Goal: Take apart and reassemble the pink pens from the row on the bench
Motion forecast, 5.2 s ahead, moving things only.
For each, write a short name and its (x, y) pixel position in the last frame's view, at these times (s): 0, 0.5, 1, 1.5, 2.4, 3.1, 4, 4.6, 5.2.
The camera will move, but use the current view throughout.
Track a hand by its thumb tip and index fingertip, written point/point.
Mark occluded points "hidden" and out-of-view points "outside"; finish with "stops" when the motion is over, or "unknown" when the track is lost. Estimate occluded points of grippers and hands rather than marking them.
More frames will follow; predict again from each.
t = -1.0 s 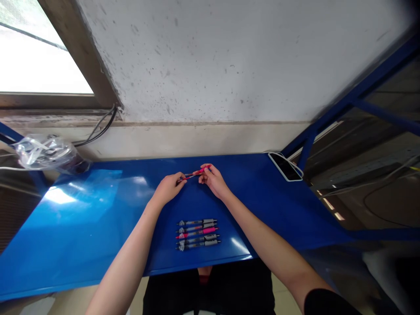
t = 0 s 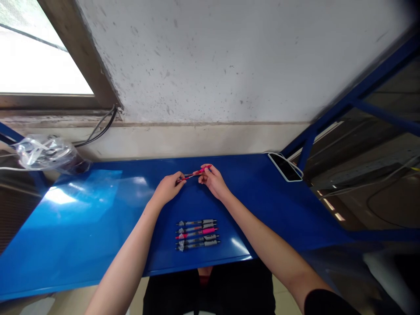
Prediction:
left hand: (185, 181)/(185, 182) (185, 180)/(186, 182) (187, 180)/(189, 180) (187, 180)/(186, 181) (182, 176)/(183, 173) (180, 176)/(182, 175) (181, 175)/(184, 172) (176, 172)/(178, 169) (180, 174)/(181, 173)
right hand: (204, 166)/(203, 168) (203, 168)/(202, 168) (201, 169)/(199, 170) (201, 169)/(200, 169) (198, 173)/(198, 171) (202, 168)/(201, 176) (201, 171)/(201, 171) (202, 168)/(202, 175) (200, 172)/(201, 170)

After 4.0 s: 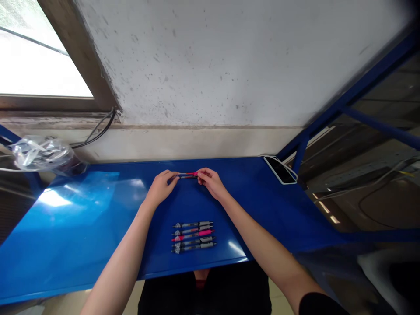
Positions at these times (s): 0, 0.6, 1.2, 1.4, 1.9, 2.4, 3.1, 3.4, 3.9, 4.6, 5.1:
pink gel pen: (188, 175) (189, 176) (189, 175) (188, 176) (183, 181) (183, 181) (184, 182) (184, 183) (185, 181) (180, 179) (176, 177)
left hand: (178, 177)/(182, 175) (173, 174)/(176, 171) (177, 177)/(179, 175) (178, 178)/(180, 176) (184, 182)/(186, 181) (183, 182)/(185, 181) (184, 183)/(183, 183) (184, 184)/(184, 183) (186, 182)/(184, 181) (162, 169)/(171, 178) (158, 169)/(168, 176)
right hand: (198, 173)/(198, 173) (199, 170)/(199, 178) (197, 174)/(198, 172) (195, 176)/(196, 174) (191, 180)/(192, 180) (194, 177)/(195, 181) (194, 179)/(195, 183) (193, 181)/(195, 182) (197, 173)/(201, 187) (195, 173)/(196, 185) (270, 170)/(291, 172)

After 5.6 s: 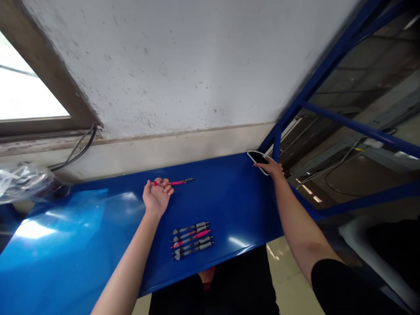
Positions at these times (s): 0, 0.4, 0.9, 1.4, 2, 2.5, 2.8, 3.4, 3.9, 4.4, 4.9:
pink gel pen: (168, 184) (164, 181) (161, 183) (164, 183) (166, 184) (163, 184) (167, 185) (178, 183) stops
left hand: (150, 178)/(158, 183) (146, 177)/(154, 182) (142, 178)/(150, 184) (145, 179)/(154, 185) (147, 179)/(155, 186) (146, 180)/(153, 187) (146, 180)/(158, 186) (169, 186)/(169, 185) (168, 190)/(166, 190) (164, 190)/(166, 190) (168, 186)/(169, 185)
right hand: (253, 164)/(267, 158) (253, 164)/(268, 159) (247, 169)/(258, 164) (198, 175)/(196, 174) (187, 179)/(184, 184) (197, 170)/(186, 180) (183, 185)/(180, 183) (190, 182)/(188, 180) (192, 182)/(189, 182) (193, 182)/(190, 182) (275, 170)/(283, 171)

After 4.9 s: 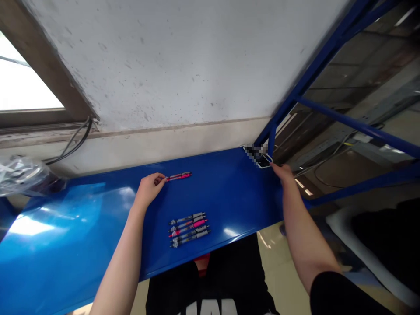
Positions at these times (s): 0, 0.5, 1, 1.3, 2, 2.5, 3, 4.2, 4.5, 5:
black gel pen with grey grip: (187, 219) (187, 219) (188, 216) (188, 211) (175, 187) (181, 187) (183, 187) (182, 184) (183, 183) (186, 179)
left hand: (166, 180)/(166, 180) (199, 218)/(193, 214) (189, 214)/(191, 213) (188, 209)/(190, 210) (179, 185)/(181, 187) (184, 187)/(186, 189) (184, 187)/(184, 188) (185, 186)/(184, 187) (186, 184)/(184, 190) (184, 184)/(183, 191)
right hand: (268, 163)/(276, 165) (262, 164)/(274, 166) (271, 158)/(274, 160) (217, 177)/(214, 177) (244, 160)/(249, 157) (185, 181)/(187, 186) (188, 180)/(190, 186) (186, 182)/(186, 182) (188, 181)/(185, 180) (197, 168)/(195, 167)

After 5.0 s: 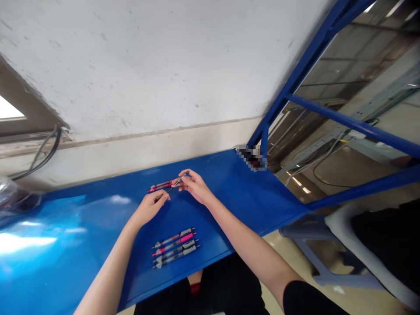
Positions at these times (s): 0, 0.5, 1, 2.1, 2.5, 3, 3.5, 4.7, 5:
right hand: (182, 177)/(181, 176) (188, 170)/(188, 169) (192, 168)/(193, 167) (188, 173)/(190, 170) (188, 173)/(189, 171) (184, 176)/(185, 174) (181, 179)/(181, 177) (176, 183)/(175, 182) (172, 188)/(171, 187)

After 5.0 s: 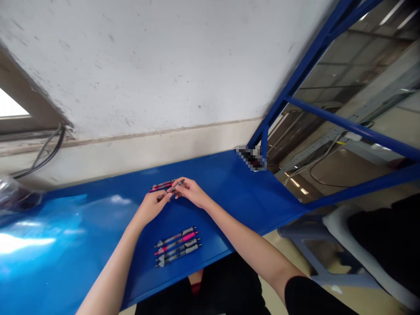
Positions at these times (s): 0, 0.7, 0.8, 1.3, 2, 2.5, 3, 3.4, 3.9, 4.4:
black gel pen with grey grip: (170, 192) (169, 186) (169, 187) (161, 189) (160, 189) (159, 190) (160, 190) (164, 191) (170, 183) (165, 182)
left hand: (171, 194)/(167, 203) (163, 187)/(165, 188) (167, 190)/(168, 188) (168, 190)/(168, 187) (167, 189)/(167, 187) (168, 190)/(167, 186) (169, 191)/(169, 188) (170, 192)/(171, 190) (156, 184)/(159, 182) (153, 184)/(153, 182)
right hand: (175, 187)/(174, 187) (178, 185)/(178, 182) (177, 187)/(178, 185) (210, 161)/(211, 160) (238, 161)/(248, 152) (247, 164)/(256, 156) (245, 163)/(253, 157) (173, 190)/(170, 188) (176, 182)/(173, 190) (176, 185)/(176, 181)

